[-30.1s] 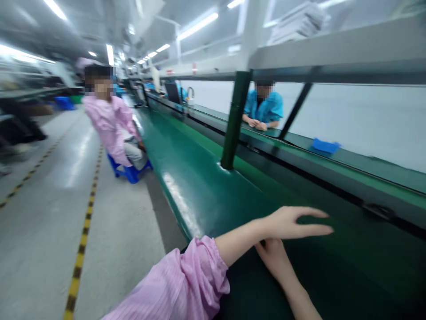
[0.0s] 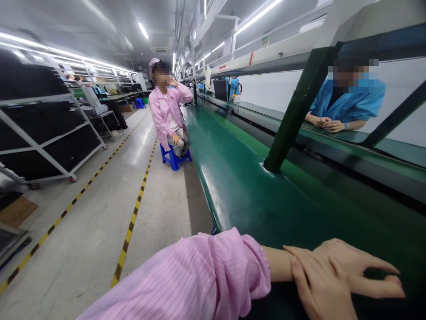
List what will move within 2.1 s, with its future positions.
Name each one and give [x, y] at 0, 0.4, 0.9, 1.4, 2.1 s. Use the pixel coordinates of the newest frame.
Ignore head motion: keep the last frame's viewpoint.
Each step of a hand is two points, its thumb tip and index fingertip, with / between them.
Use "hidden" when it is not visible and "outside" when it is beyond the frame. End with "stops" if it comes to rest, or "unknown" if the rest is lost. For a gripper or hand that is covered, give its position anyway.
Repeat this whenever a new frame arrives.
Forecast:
left hand: [393, 289]/[392, 272] [395, 293]/[374, 285] [391, 284]/[369, 277] [388, 280]/[366, 272] [379, 277]/[357, 267]
right hand: [293, 262]/[282, 247] [279, 265]/[262, 272] [281, 309]/[257, 289] [289, 287]/[286, 307] [297, 282]/[282, 280]

